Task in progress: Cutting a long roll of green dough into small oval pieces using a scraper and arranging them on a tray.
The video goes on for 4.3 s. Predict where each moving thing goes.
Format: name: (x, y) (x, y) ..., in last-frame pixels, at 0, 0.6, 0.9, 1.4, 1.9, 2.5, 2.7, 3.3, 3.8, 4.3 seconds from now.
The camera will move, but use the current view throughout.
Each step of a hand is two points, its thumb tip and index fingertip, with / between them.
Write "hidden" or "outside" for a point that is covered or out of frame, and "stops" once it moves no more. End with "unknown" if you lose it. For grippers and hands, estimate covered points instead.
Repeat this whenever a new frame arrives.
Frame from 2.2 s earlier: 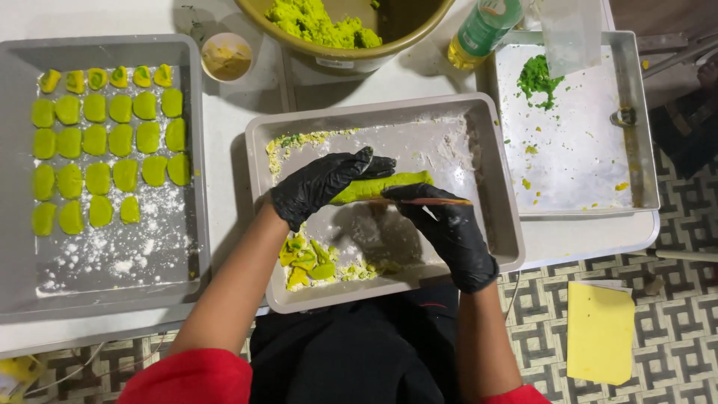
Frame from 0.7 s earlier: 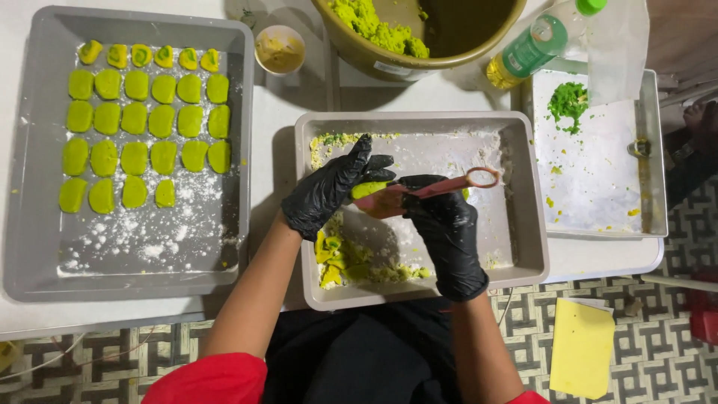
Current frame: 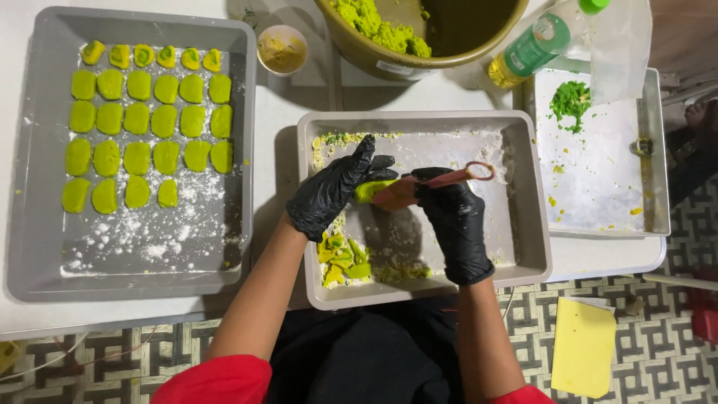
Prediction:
pink spatula with ring handle: (429, 185) (454, 198) (443, 197) (548, 233) (563, 237) (578, 245) (604, 247) (590, 246) (588, 244) (586, 242)
left hand: (372, 151)/(399, 155) (377, 156)/(400, 157) (384, 160)/(404, 159) (446, 217)/(457, 173) (468, 203)/(479, 171) (494, 172)/(491, 165) (500, 175)/(500, 148) (517, 187)/(517, 181) (464, 178)/(463, 169) (394, 179)/(399, 165)
right hand: (416, 191)/(422, 170) (435, 201)/(441, 180) (421, 194)/(428, 178) (526, 219)/(541, 212) (523, 223)/(558, 222) (551, 222)/(581, 223) (588, 236)/(602, 236) (573, 230)/(591, 233) (572, 228)/(586, 227) (570, 227)/(586, 227)

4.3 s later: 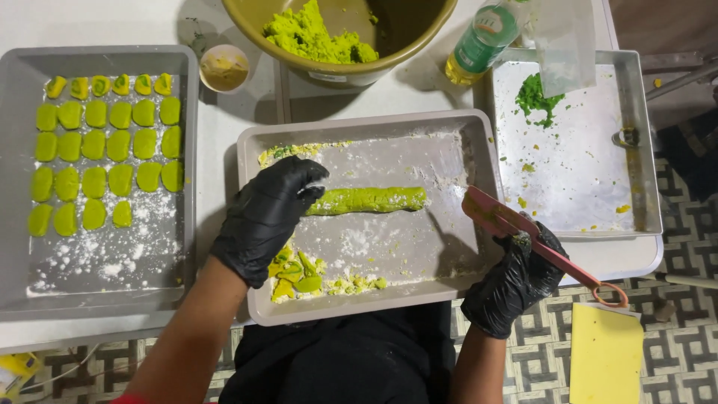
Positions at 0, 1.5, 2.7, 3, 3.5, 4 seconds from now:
left hand: (323, 190)/(327, 176) (441, 189)/(444, 174) (319, 205)/(323, 185) (322, 208)/(326, 184) (346, 217)/(351, 182) (373, 207)/(377, 190)

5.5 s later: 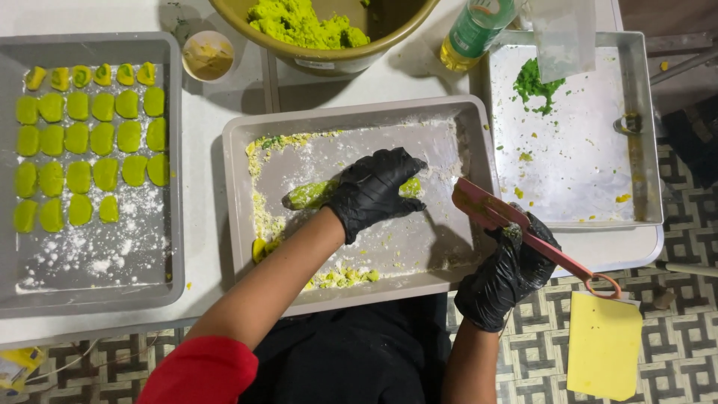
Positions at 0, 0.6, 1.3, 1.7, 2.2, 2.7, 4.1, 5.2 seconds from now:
pink spatula with ring handle: (534, 240) (528, 230) (461, 177) (485, 186) (508, 165) (514, 220) (479, 181) (504, 195)
left hand: (423, 205)/(421, 166) (407, 206)/(415, 165) (397, 202)/(398, 169) (394, 202)/(398, 173) (404, 204)/(403, 172) (400, 204)/(401, 174) (397, 194)/(411, 163) (413, 205)/(425, 164)
right hand: (515, 225)/(535, 224) (505, 218)/(527, 215) (433, 197)/(436, 183) (444, 193)/(453, 188) (467, 190)/(477, 185) (507, 201)/(513, 194) (448, 182)/(450, 162) (471, 191)/(481, 172)

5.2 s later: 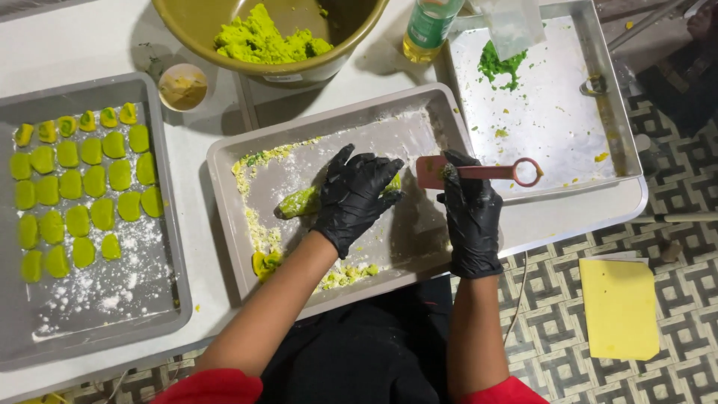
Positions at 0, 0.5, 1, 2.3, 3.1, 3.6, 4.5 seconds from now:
pink spatula with ring handle: (478, 172) (427, 158) (455, 161) (382, 142) (334, 156) (295, 158) (265, 169)
long green dough roll: (340, 194) (341, 194) (340, 195) (333, 197) (319, 201) (307, 203) (302, 202)
left hand: (400, 197)/(403, 157) (389, 203)/(388, 168) (391, 198)/(393, 163) (369, 209)/(347, 129) (307, 223)/(277, 141) (298, 221)/(260, 149) (266, 188)/(228, 149)
right hand: (447, 173)/(453, 154) (408, 162)/(403, 148) (424, 167)/(426, 149) (370, 159)/(362, 152) (329, 173)/(317, 169) (303, 177)/(291, 173) (268, 188)/(251, 181)

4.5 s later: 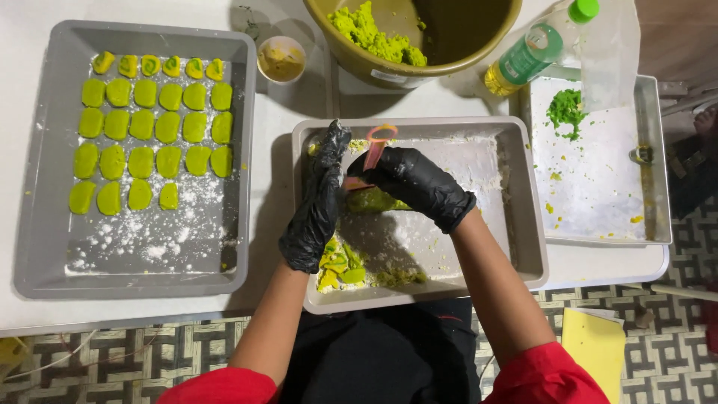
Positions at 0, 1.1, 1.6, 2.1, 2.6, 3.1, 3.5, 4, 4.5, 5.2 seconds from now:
pink spatula with ring handle: (370, 160) (367, 181) (380, 175) (384, 192) (424, 194) (448, 196) (483, 203) (493, 196) (544, 252) (517, 182)
long green dough roll: (395, 200) (406, 197) (405, 198) (407, 197) (404, 196) (407, 197) (419, 198) (420, 197) (402, 198) (404, 196)
left hand: (359, 178)/(336, 132) (330, 188)/(319, 157) (332, 190)/(323, 159) (337, 193)/(332, 163) (348, 195)/(345, 166) (361, 195)/(361, 168) (419, 194)/(420, 162) (447, 205)/(449, 172) (456, 214)/(466, 176) (455, 205)/(461, 176)
right hand: (367, 178)/(354, 168) (349, 197)/(353, 179) (363, 188)/(365, 174) (377, 200)/(375, 196) (410, 206)/(411, 205) (435, 206)/(435, 204) (460, 216)/(455, 205) (474, 204)/(473, 191) (516, 226)/(532, 222) (489, 189)/(495, 171)

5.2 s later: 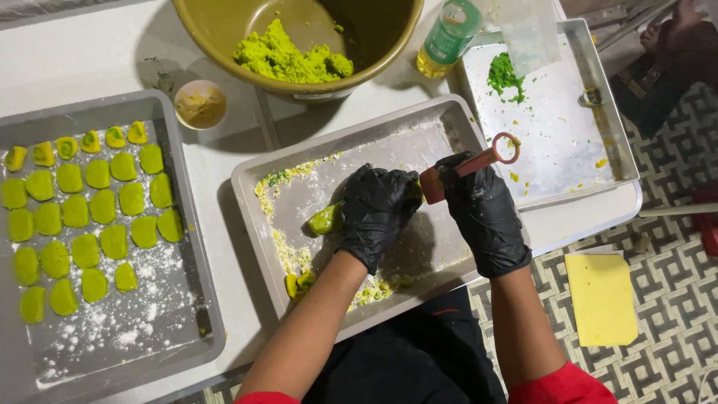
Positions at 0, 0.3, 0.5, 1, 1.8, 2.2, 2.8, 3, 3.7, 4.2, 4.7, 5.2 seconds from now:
pink spatula with ring handle: (469, 166) (466, 164) (466, 162) (462, 163) (496, 169) (563, 188) (490, 172) (471, 171) (445, 173) (529, 188) (500, 186) (494, 185)
left hand: (419, 200)/(417, 171) (418, 201)/(415, 170) (418, 201)/(415, 169) (418, 201)/(414, 167) (415, 203)/(415, 168) (420, 193)/(420, 157) (419, 209)/(419, 176) (419, 202)/(413, 169) (406, 208)/(409, 167) (424, 204)/(423, 167) (445, 197)/(442, 162) (401, 158)/(398, 138)
right hand: (444, 180)/(445, 160) (444, 178)/(443, 157) (443, 179)/(441, 157) (440, 175)/(436, 158) (470, 168)/(468, 162) (529, 171)/(532, 169) (458, 177)/(460, 160) (447, 177)/(447, 160) (428, 181)/(425, 168) (487, 189)/(496, 177) (468, 188)/(475, 174) (470, 190)/(479, 173)

